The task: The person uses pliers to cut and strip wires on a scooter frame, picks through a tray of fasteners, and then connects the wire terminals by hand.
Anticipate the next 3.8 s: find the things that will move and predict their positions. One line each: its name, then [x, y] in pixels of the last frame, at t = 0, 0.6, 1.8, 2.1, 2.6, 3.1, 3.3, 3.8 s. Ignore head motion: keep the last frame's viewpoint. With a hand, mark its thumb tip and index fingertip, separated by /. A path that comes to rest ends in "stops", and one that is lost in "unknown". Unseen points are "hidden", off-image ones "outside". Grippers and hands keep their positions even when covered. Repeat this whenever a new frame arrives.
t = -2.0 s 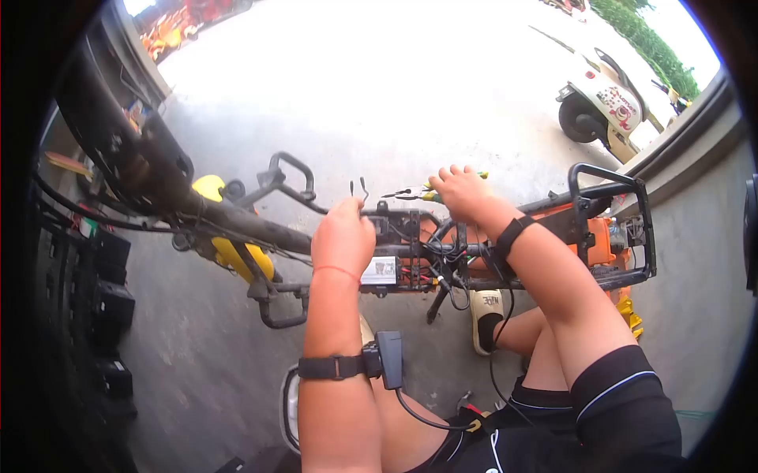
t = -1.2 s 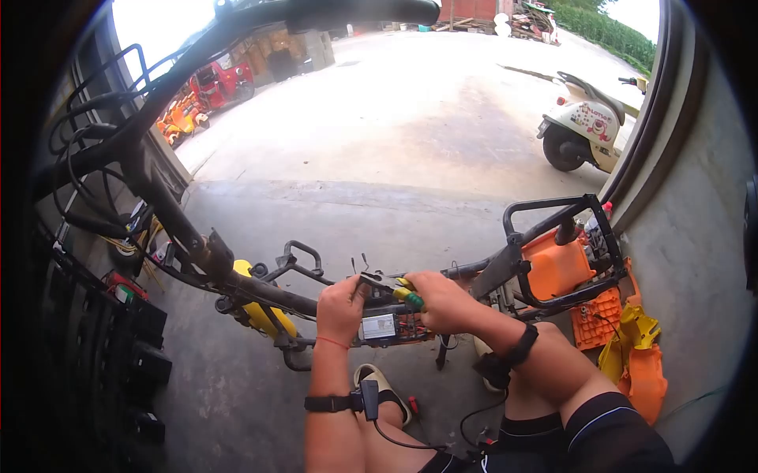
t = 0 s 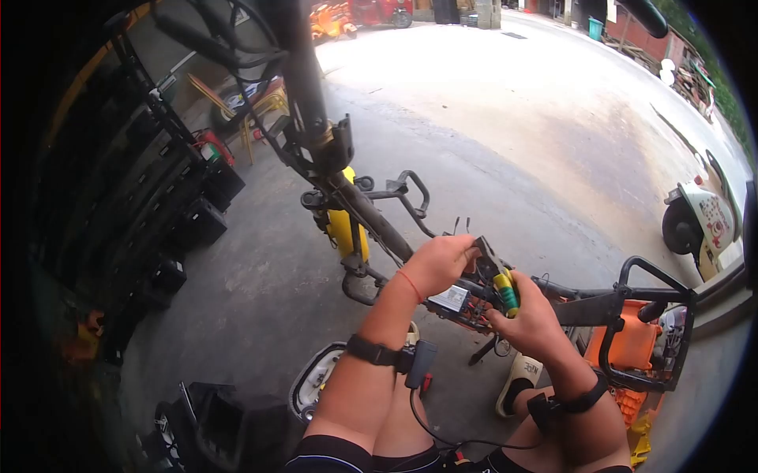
pliers with yellow-green handles: [501, 280] [516, 279] [506, 270] [505, 269] [508, 264] [514, 249] [516, 252] [510, 271]
left hand: [465, 251]/[466, 254] [491, 246]/[484, 249] [419, 232]/[420, 230] [426, 234]/[425, 232] [432, 240]/[432, 237] [428, 239]/[427, 234] [430, 239]/[429, 236] [436, 235]/[436, 230]
right hand: [490, 311]/[500, 280] [506, 314]/[512, 290] [514, 282]/[516, 268] [514, 283]/[515, 267] [519, 274]/[514, 259] [522, 247]/[515, 241] [524, 251]/[518, 243] [518, 284]/[519, 269]

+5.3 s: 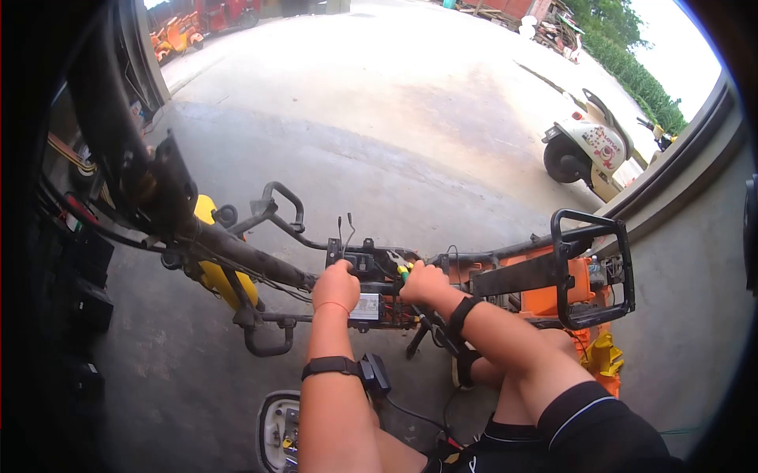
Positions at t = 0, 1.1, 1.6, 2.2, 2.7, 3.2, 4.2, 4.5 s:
pliers with yellow-green handles: [404, 270] [402, 266] [456, 276] [454, 272] [461, 268] [465, 261] [454, 259] [449, 259]
left hand: [348, 275]/[348, 268] [381, 259]/[380, 251] [383, 258]/[385, 252] [386, 260]/[385, 254] [383, 259]/[383, 256] [390, 257]/[386, 252] [391, 260]/[389, 257] [388, 260]/[383, 258]
right hand: [407, 288]/[422, 273] [406, 286]/[415, 258] [452, 297]/[450, 269] [453, 288]/[449, 264] [458, 286]/[451, 263] [463, 280]/[457, 254] [460, 280]/[457, 249] [455, 278]/[451, 252]

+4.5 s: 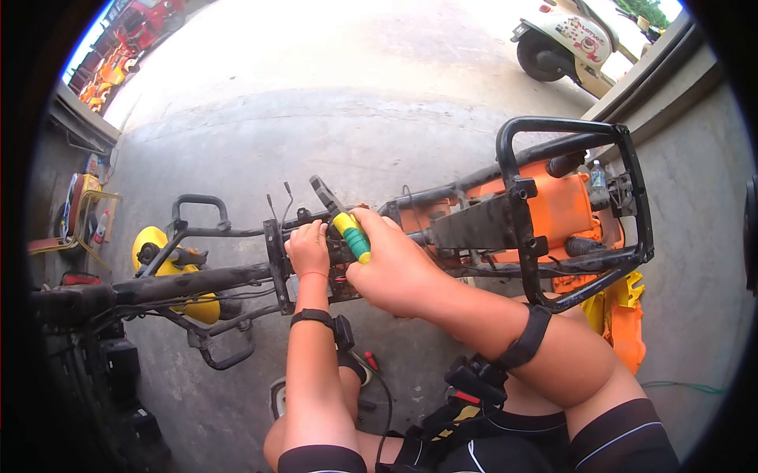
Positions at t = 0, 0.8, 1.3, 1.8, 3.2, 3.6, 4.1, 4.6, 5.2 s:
pliers with yellow-green handles: [351, 234] [349, 239] [342, 241] [343, 238] [336, 242] [340, 240] [339, 245] [342, 240] [353, 240]
right hand: [358, 262]/[358, 220] [360, 271]/[354, 218] [347, 276]/[339, 229] [350, 270]/[345, 218] [349, 272]/[345, 229] [349, 271]/[344, 226] [353, 277]/[348, 230] [357, 270]/[352, 225] [367, 272]/[365, 222]

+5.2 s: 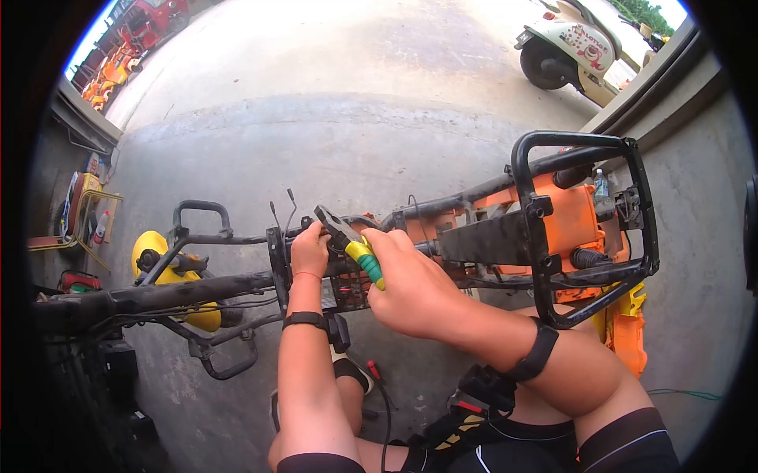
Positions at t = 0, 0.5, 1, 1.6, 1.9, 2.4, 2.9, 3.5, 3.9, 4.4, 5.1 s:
pliers with yellow-green handles: [362, 254] [360, 258] [356, 259] [352, 257] [357, 251] [352, 255] [350, 255] [348, 259] [351, 258] [368, 288] [352, 225]
right hand: [376, 287]/[375, 235] [380, 284]/[369, 236] [373, 289]/[367, 240] [371, 284]/[362, 237] [373, 279]/[366, 233] [369, 280]/[360, 236] [368, 282]/[359, 236] [367, 284]/[356, 239] [368, 285]/[361, 243] [369, 302]/[364, 294] [362, 228]/[346, 207]

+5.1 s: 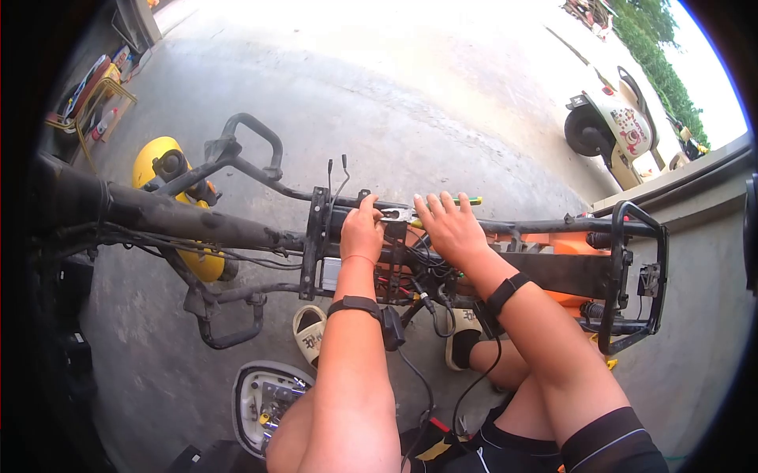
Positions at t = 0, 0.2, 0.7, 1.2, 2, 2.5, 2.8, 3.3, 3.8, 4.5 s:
pliers with yellow-green handles: [422, 216] [419, 218] [417, 237] [396, 251] [421, 223] [403, 242] [392, 248] [396, 249] [399, 245] [425, 222]
left hand: [379, 224]/[374, 199] [377, 224]/[373, 199] [363, 200]/[357, 176] [348, 305]/[341, 245] [319, 253]/[304, 228] [321, 250]/[308, 234] [323, 230]/[309, 211] [364, 233]/[363, 224] [379, 223]/[382, 213] [385, 222]/[380, 217]
right hand: [431, 223]/[421, 197] [427, 225]/[419, 200] [426, 243]/[422, 218] [388, 267]/[416, 248] [439, 231]/[418, 205] [398, 265]/[421, 241] [374, 272]/[409, 252] [385, 275]/[411, 255] [393, 271]/[413, 249] [424, 234]/[429, 209]

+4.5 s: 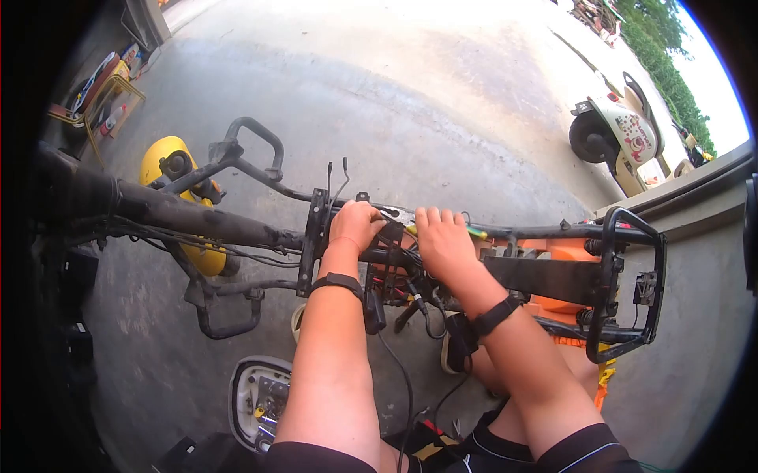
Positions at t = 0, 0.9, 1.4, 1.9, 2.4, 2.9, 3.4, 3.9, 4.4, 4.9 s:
pliers with yellow-green handles: [419, 225] [419, 216] [395, 237] [416, 215] [397, 237] [413, 216] [397, 235] [415, 224] [411, 232] [399, 250]
right hand: [418, 237]/[424, 213] [429, 227]/[416, 207] [391, 256]/[412, 235] [427, 228]/[416, 207] [400, 259]/[412, 233] [420, 225]/[414, 205] [400, 255]/[412, 241] [413, 238]/[416, 211] [407, 241]/[418, 224] [391, 258]/[409, 250]

